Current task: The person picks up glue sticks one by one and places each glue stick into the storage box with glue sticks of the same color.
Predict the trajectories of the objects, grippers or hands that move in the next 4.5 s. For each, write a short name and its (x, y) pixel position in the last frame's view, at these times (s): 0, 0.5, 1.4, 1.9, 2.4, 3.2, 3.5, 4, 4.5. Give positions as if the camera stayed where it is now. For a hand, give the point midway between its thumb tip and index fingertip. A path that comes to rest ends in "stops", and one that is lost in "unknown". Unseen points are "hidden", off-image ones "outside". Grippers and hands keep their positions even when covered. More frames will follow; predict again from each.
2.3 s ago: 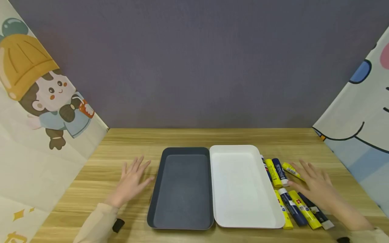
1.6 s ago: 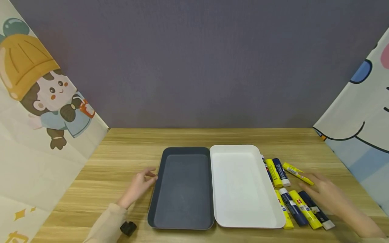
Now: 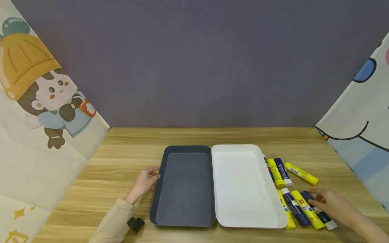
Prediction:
navy glue stick with white base: (318, 210) (319, 210) (319, 203) (304, 188) (276, 175) (240, 161) (229, 157) (212, 159) (199, 162)
right hand: (311, 199) (312, 202) (313, 194) (299, 181) (271, 169) (236, 156) (225, 153) (208, 153) (197, 160)

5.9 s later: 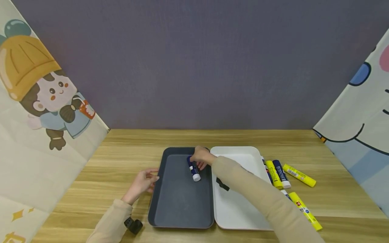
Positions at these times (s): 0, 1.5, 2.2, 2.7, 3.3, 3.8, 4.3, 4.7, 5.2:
navy glue stick with white base: (194, 169) (205, 169) stops
right hand: (194, 162) (228, 168) (269, 173) (287, 175) (295, 178) (299, 178) stops

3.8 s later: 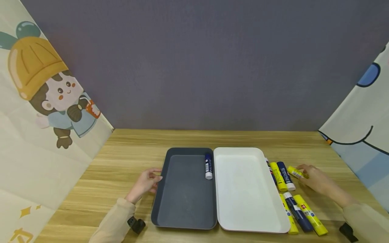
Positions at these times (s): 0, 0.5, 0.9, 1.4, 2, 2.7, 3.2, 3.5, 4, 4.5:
yellow glue stick: (298, 174) (299, 174) (299, 174) (299, 173) (299, 172) (298, 170) (297, 168) (296, 167) (294, 165) (282, 160)
right hand: (303, 175) (304, 175) (304, 175) (305, 175) (306, 173) (304, 171) (303, 170) (302, 169) (298, 167) (286, 161)

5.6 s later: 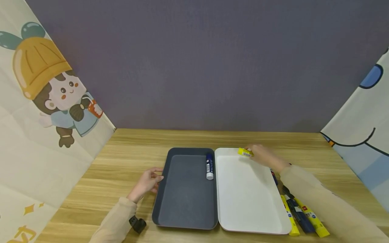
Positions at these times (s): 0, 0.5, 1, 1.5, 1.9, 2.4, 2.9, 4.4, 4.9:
yellow glue stick: (249, 154) (241, 157) (236, 164) (236, 165) (237, 168) stops
left hand: (164, 175) (164, 175) (163, 177) (162, 177) (163, 177) (170, 171) (170, 171) (157, 180) (158, 180)
right hand: (250, 154) (242, 158) (237, 163) (237, 163) (240, 162) (250, 151) (260, 150) (292, 176) (299, 181)

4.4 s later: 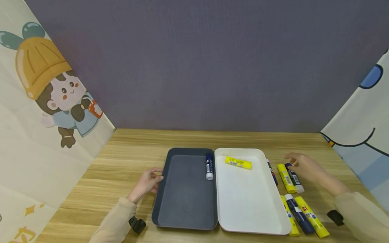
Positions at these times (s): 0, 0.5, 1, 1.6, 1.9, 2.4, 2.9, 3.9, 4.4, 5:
navy glue stick with white base: (294, 178) (294, 178) (295, 177) (295, 177) (298, 178) (300, 178) (302, 176) (296, 170) (285, 166) (270, 161)
right hand: (290, 164) (296, 168) (298, 171) (298, 172) (300, 172) (301, 173) (302, 173) (297, 166) (285, 162) (269, 157)

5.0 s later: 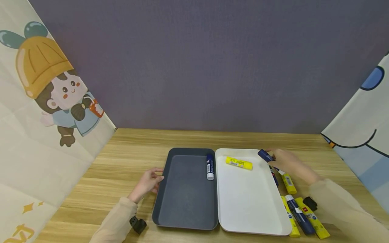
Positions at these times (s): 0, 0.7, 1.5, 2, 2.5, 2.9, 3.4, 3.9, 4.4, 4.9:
navy glue stick with white base: (271, 162) (250, 157) (230, 159) (220, 160) (208, 162) (201, 166) (200, 170) (202, 167) (201, 169) (201, 171)
left hand: (164, 175) (164, 176) (164, 176) (165, 176) (165, 175) (165, 176) (167, 174) (171, 171) stops
right hand: (270, 158) (250, 154) (227, 155) (218, 156) (207, 161) (200, 165) stops

